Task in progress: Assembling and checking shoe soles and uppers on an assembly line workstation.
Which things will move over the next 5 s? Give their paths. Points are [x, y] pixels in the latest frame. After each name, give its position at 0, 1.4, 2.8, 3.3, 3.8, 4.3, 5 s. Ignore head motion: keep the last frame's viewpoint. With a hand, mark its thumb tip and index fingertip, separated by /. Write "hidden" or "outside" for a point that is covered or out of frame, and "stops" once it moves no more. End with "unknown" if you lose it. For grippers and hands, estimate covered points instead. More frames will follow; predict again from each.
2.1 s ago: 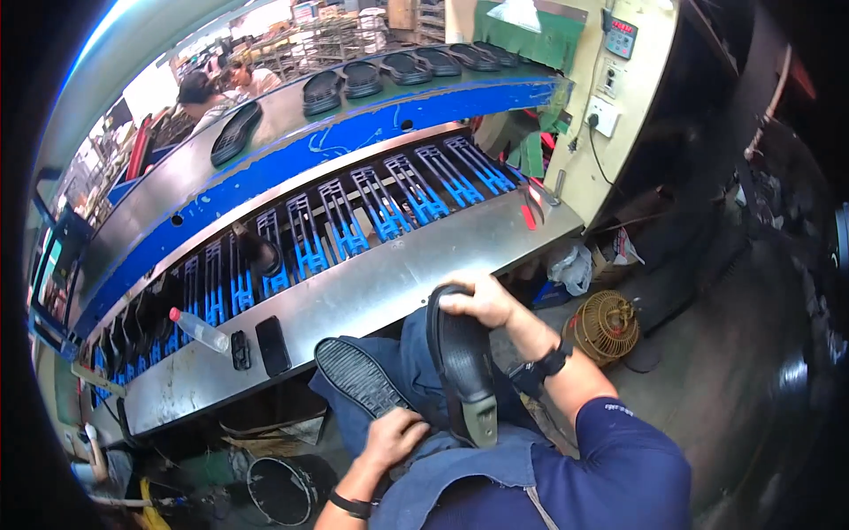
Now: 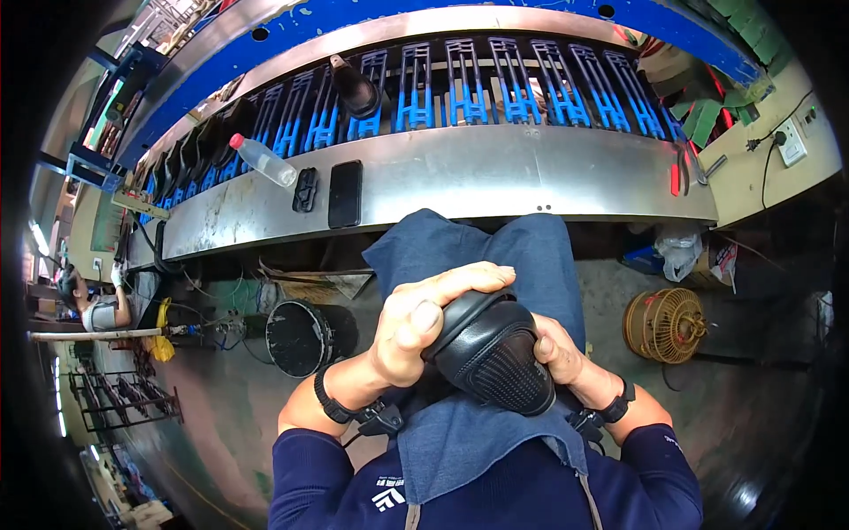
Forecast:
black shoe upper on a green last: [501, 364] [559, 321] [562, 318] [494, 253] [441, 322] stops
black rubber sole: [458, 318] [528, 272] [535, 272] [484, 162] [459, 261] [447, 264] [447, 272]
left hand: [425, 312]/[500, 284] [530, 329]/[521, 239] [540, 326]/[533, 230] [506, 272]/[456, 198] [417, 298]/[436, 234] [423, 267]/[421, 221] [426, 266]/[423, 229]
right hand: [543, 346]/[486, 319] [583, 278]/[522, 275] [572, 273]/[522, 263] [539, 263]/[509, 238] [455, 305]/[463, 217] [459, 299]/[448, 242] [454, 298]/[451, 254]

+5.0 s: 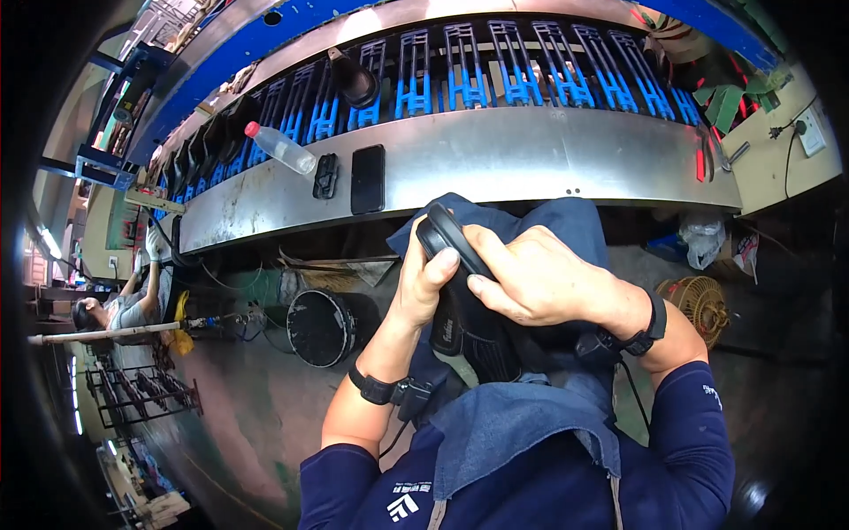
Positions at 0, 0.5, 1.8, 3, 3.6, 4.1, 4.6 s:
black shoe upper on a green last: [464, 311] [468, 302] [525, 248] [523, 210] [541, 282] [597, 321] [529, 279]
black rubber sole: [471, 258] [491, 281] [538, 305] [525, 213] [534, 323] [611, 446] [529, 252]
left hand: [449, 253]/[445, 214] [427, 242]/[472, 224] [522, 380]/[524, 375] [516, 227]/[510, 206] [534, 367]/[545, 246] [563, 487]/[686, 332] [534, 294]/[499, 218]
right hand: [478, 287]/[475, 240] [523, 358]/[520, 305] [566, 372]/[573, 365] [531, 219]/[540, 196] [556, 325]/[527, 291] [720, 392]/[691, 349] [536, 300]/[544, 201]

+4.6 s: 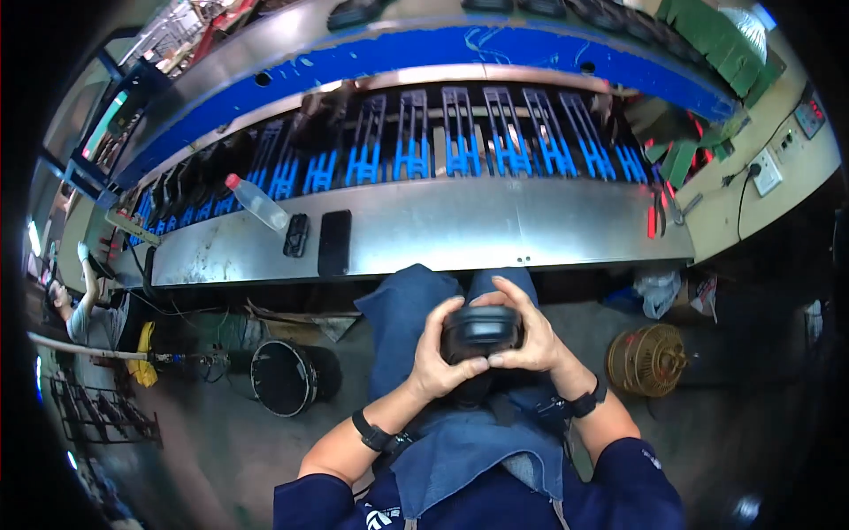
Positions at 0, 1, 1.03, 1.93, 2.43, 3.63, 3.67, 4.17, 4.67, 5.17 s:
black shoe upper on a green last: [480, 342] [459, 326] [458, 327] [463, 329] [464, 333] hidden hidden [343, 139] stops
black rubber sole: [480, 318] [458, 255] [458, 255] [460, 256] [458, 267] hidden hidden [348, 159] stops
black shoe upper on a green last: [604, 117] hidden hidden hidden hidden hidden hidden [549, 180] [567, 246] [537, 358]
black rubber sole: [358, 12] hidden hidden hidden hidden hidden hidden outside [405, 299] [416, 332]
left hand: [485, 354]/[454, 287] [471, 266]/[443, 232] [471, 266]/[442, 231] [471, 265]/[447, 234] [467, 268]/[444, 242] [350, 171]/[344, 163] [351, 173]/[345, 163] [345, 20]/[342, 6] [467, 395]/[451, 389] [395, 266]/[397, 254]
right hand: [487, 360]/[495, 272] [479, 254]/[482, 229] [479, 256]/[483, 229] [483, 253]/[486, 231] [482, 260]/[482, 237] [590, 141]/[601, 131] [590, 141]/[601, 132] [571, 237]/[588, 217] [588, 195]/[597, 170] [576, 320]/[534, 317]

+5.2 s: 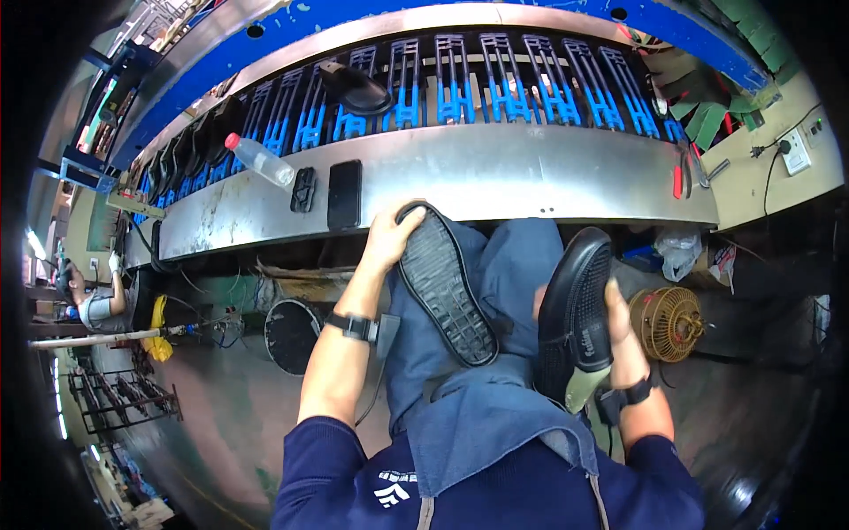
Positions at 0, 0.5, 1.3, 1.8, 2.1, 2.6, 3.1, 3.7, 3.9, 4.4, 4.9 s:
black shoe upper on a green last: [577, 318] [569, 300] [513, 369] [524, 366] [521, 378] [527, 351] [586, 327] [587, 325] [585, 323] [593, 328] [600, 309]
black rubber sole: [444, 285] [425, 315] [482, 327] [476, 330] [474, 347] [485, 325] [547, 282] [555, 282] [552, 269] [567, 286] [572, 281]
left hand: [420, 214]/[422, 201] [350, 250]/[414, 243] [456, 310]/[508, 293] [470, 324]/[514, 300] [476, 350]/[513, 316] [510, 360]/[509, 283] [562, 354]/[549, 246] [560, 328]/[581, 231] [565, 298]/[571, 226] [575, 325]/[589, 243] [565, 341]/[582, 256]
right hand: [612, 278]/[567, 272] [600, 273]/[547, 284] [560, 350]/[509, 344] [558, 349]/[508, 341] [554, 346]/[512, 351] [564, 354]/[517, 330] [608, 302]/[548, 284] [609, 298]/[548, 282] [608, 305]/[550, 281] [608, 302]/[555, 279] [619, 286]/[568, 268]

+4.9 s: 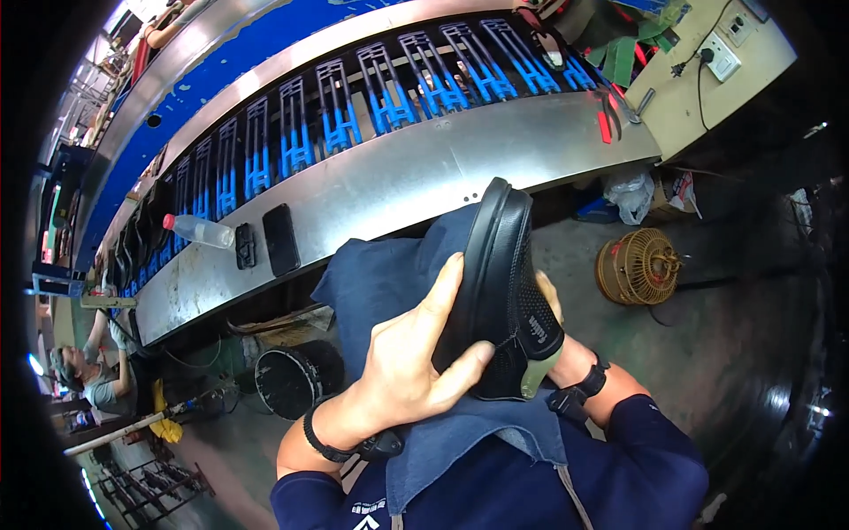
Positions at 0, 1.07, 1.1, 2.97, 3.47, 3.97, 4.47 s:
black shoe upper on a green last: [515, 298] [368, 372] [372, 371] [417, 281] [408, 251] [409, 235] [429, 302]
black rubber sole: [475, 278] [355, 334] [360, 332] [429, 343] [422, 303] [410, 243] [426, 342]
left hand: [478, 343]/[458, 257] [302, 287]/[274, 237] [301, 289]/[273, 237] [394, 412]/[398, 405] [414, 328]/[411, 302] [405, 257]/[401, 240] [428, 369]/[406, 313]
right hand: [540, 264]/[479, 262] [351, 308]/[333, 265] [351, 307]/[340, 269] [449, 385]/[450, 374] [443, 314]/[442, 292] [419, 249]/[424, 225] [442, 334]/[409, 296]

